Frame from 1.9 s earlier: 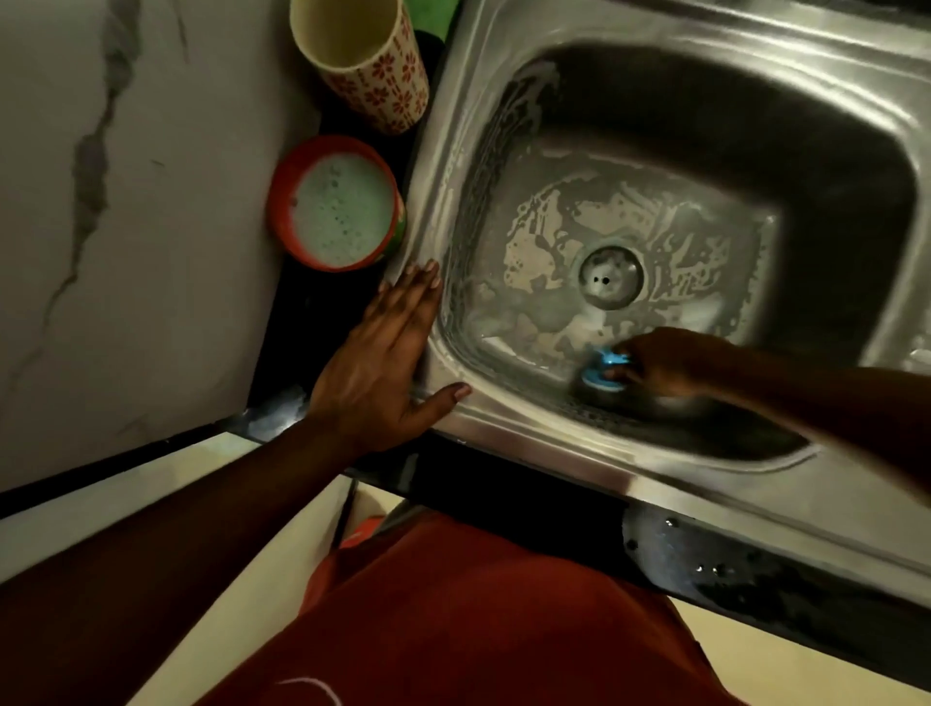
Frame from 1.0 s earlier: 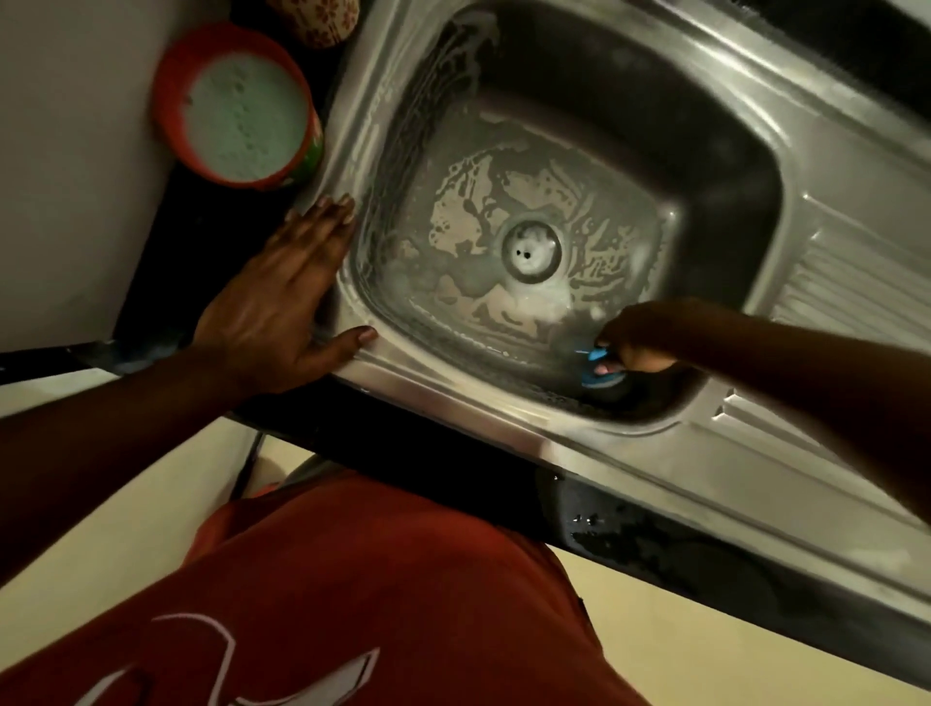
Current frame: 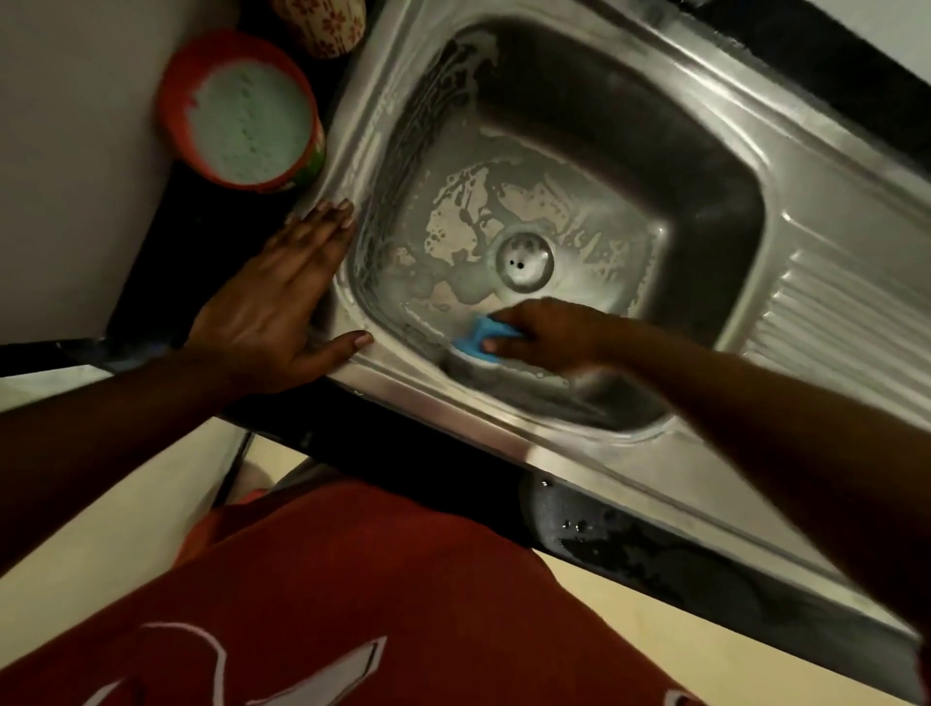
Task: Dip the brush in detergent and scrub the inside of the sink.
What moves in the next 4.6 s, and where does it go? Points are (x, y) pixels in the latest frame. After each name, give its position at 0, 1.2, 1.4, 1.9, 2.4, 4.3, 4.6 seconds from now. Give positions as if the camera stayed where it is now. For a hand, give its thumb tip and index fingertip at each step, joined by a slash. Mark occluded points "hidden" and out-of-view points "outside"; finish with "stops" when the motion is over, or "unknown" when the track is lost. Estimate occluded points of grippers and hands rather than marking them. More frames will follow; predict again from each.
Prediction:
blue scrub brush: (483, 339) (500, 376) (355, 275) (600, 383) (570, 371) hidden (577, 374)
left hand: (368, 324)/(345, 213) (367, 349)/(344, 217) stops
right hand: (477, 339)/(485, 348) (505, 386)/(520, 353) (354, 293)/(384, 277) (593, 385)/(614, 366) (566, 377)/(591, 374) unknown

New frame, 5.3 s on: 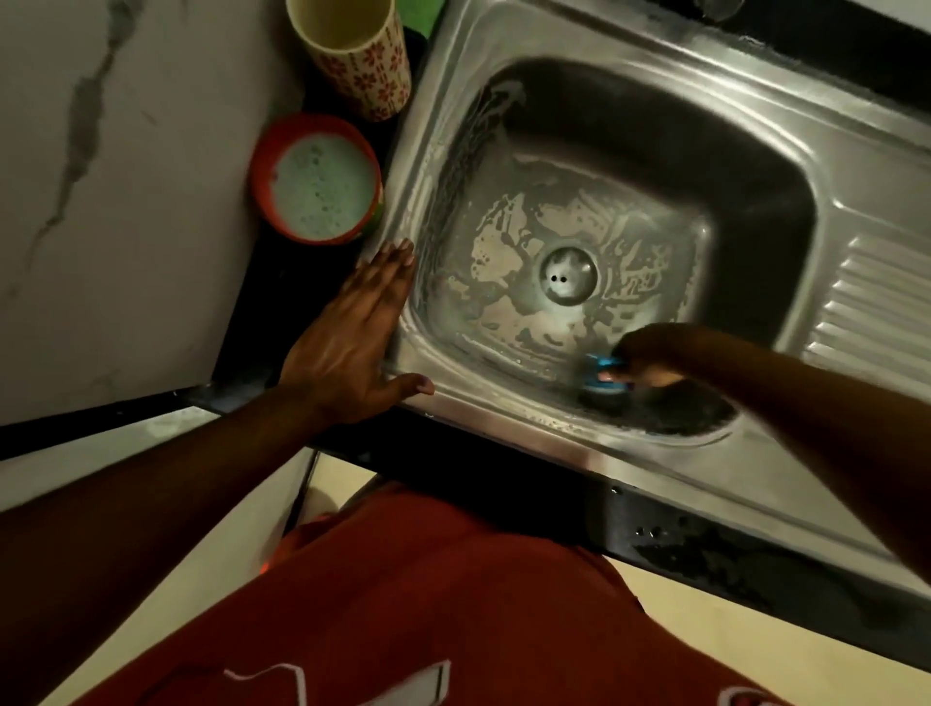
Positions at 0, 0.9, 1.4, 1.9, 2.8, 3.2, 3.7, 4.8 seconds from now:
blue scrub brush: (605, 373) (517, 343) (689, 391) (672, 388) (542, 388) (455, 341) (453, 303) (298, 188)
left hand: (438, 370)/(408, 255) (436, 367)/(408, 255) (433, 362)/(402, 253) (431, 362)/(401, 253) (434, 371)/(401, 252) (429, 376)/(393, 254) (407, 379)/(389, 253) (352, 335)/(317, 244)
right hand: (600, 376)/(628, 380) (523, 346)/(544, 350) (692, 381)/(728, 379) (672, 385)/(687, 383) (558, 403)/(573, 379) (464, 352)/(486, 328) (445, 306)/(478, 315) (323, 206)/(323, 151)

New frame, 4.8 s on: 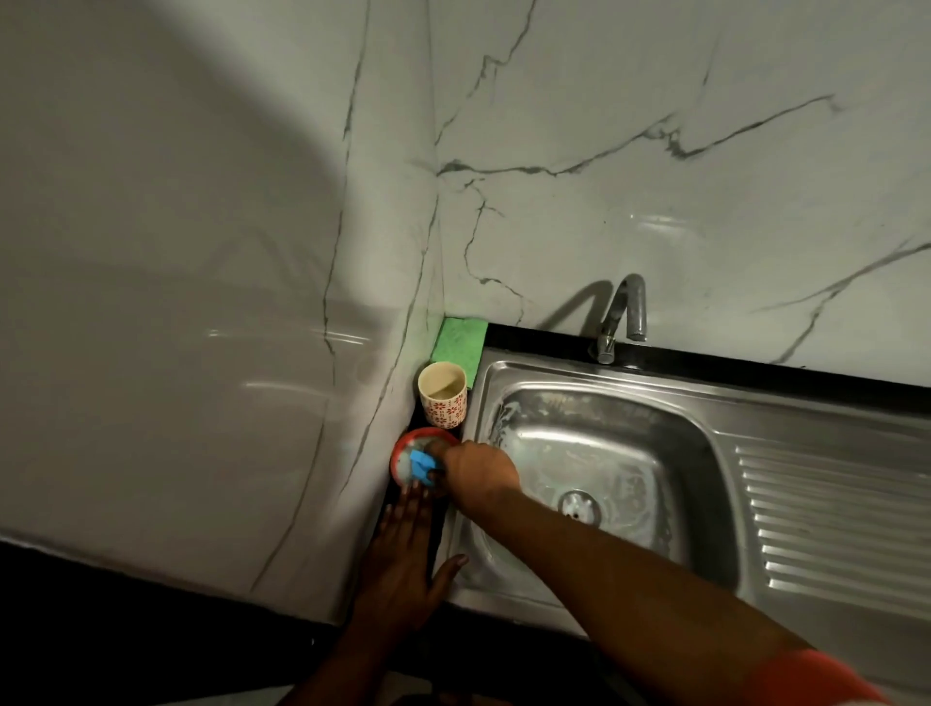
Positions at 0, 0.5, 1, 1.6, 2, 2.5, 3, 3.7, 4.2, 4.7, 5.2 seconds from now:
blue scrub brush: (423, 464) (430, 448) (659, 554) (686, 450) (696, 454) (700, 498) (696, 519) hidden hidden (644, 475) (651, 492)
left hand: (459, 552)/(429, 497) (464, 554)/(429, 501) (538, 554)/(509, 498) (532, 540)/(489, 484) (532, 543)/(487, 482) (537, 545)/(488, 480) stops
right hand: (438, 471)/(436, 444) (437, 454)/(437, 423) (655, 557)/(664, 533) (714, 448)/(726, 444) (706, 451)/(711, 441) (705, 490)/(706, 481) (688, 513)/(685, 498) (674, 472)/(673, 466) (654, 473)/(652, 466) (651, 463)/(651, 459) (657, 481)/(654, 472)

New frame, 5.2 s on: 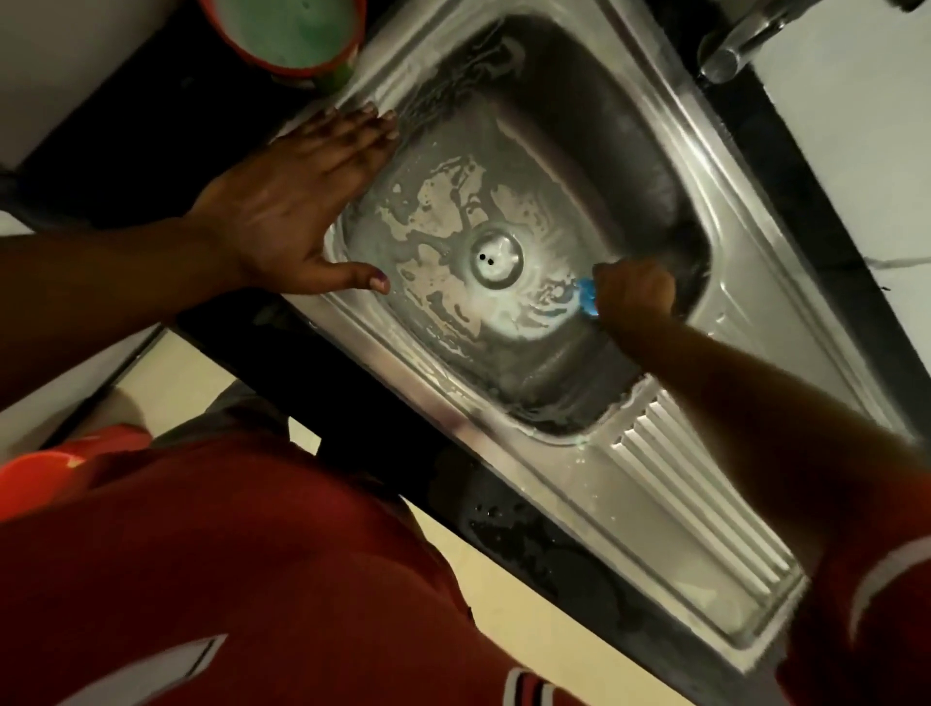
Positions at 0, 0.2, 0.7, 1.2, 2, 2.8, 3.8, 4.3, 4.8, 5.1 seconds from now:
blue scrub brush: (588, 296) (507, 372) (537, 381) (568, 402) (635, 263) (560, 350) (623, 362) (632, 384) (654, 337) (536, 388)
right hand: (605, 291)/(612, 280) (523, 369)/(529, 362) (529, 396)/(533, 380) (575, 402)/(573, 377) (655, 259)/(667, 251) (560, 355)/(570, 346) (647, 361)/(645, 354) (653, 401)/(654, 356) (679, 340)/(680, 314) (532, 394)/(537, 376)

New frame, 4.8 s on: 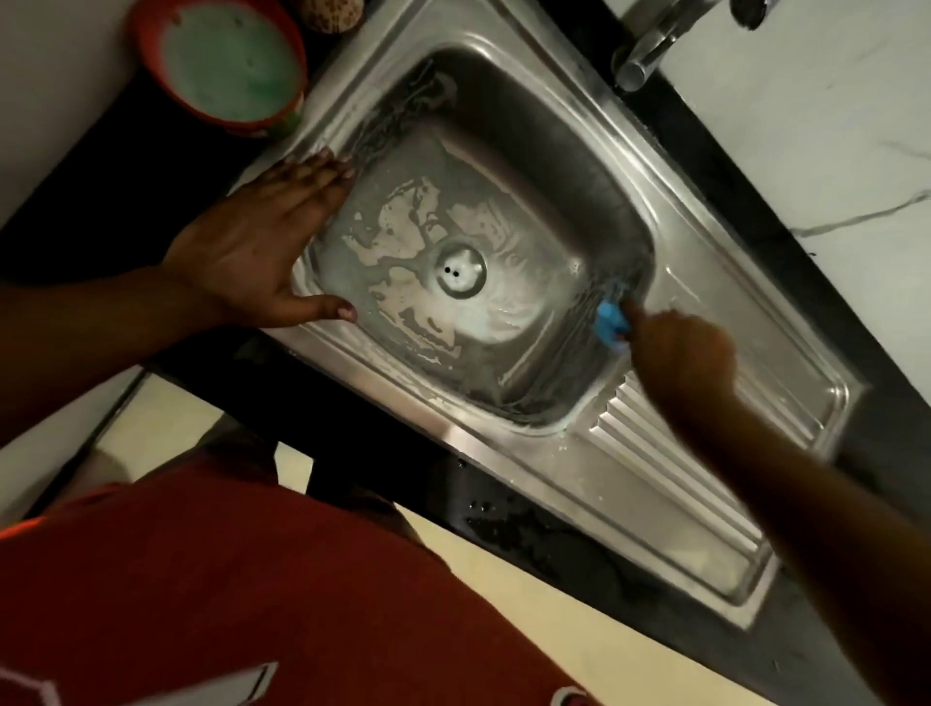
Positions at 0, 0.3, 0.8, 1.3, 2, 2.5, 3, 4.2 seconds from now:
blue scrub brush: (611, 323) (511, 384) (515, 384) (503, 367) (558, 285) (652, 257) (497, 410) (184, 11)
left hand: (358, 305)/(345, 170) (358, 303)/(343, 165) (357, 302)/(345, 165) (359, 301)/(346, 165) (358, 302)/(346, 167) (357, 304)/(350, 168) (357, 304)/(347, 172) (246, 238)/(198, 100)
right hand: (633, 323)/(631, 299) (508, 390)/(511, 373) (516, 392)/(517, 373) (508, 371)/(508, 361) (572, 284)/(579, 286) (674, 270)/(679, 251) (491, 427)/(511, 398) (192, 42)/outside

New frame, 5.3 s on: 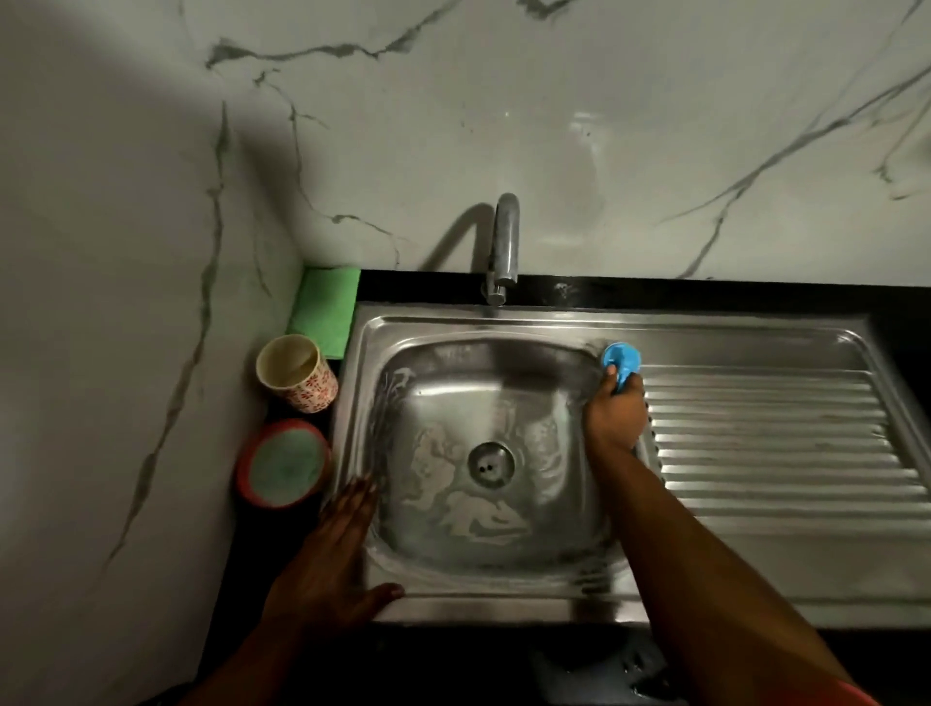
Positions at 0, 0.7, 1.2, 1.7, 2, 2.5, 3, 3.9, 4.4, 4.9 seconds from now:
blue scrub brush: (621, 362) (571, 353) (440, 350) (399, 354) (402, 387) (416, 371) (464, 362) (546, 375) (446, 381) (425, 390)
left hand: (405, 581)/(372, 492) (408, 589)/(374, 487) (408, 592)/(374, 484) (409, 590)/(374, 483) (407, 592)/(374, 484) (405, 586)/(371, 484) (358, 515)/(368, 507) (406, 578)/(377, 491) stops
right hand: (620, 368)/(620, 379) (563, 365)/(567, 380) (442, 361)/(444, 376) (397, 362)/(393, 381) (400, 388)/(389, 411) (425, 365)/(407, 390) (468, 360)/(448, 381) (548, 375)/(521, 371) (452, 375)/(426, 381) (415, 400)/(422, 412)

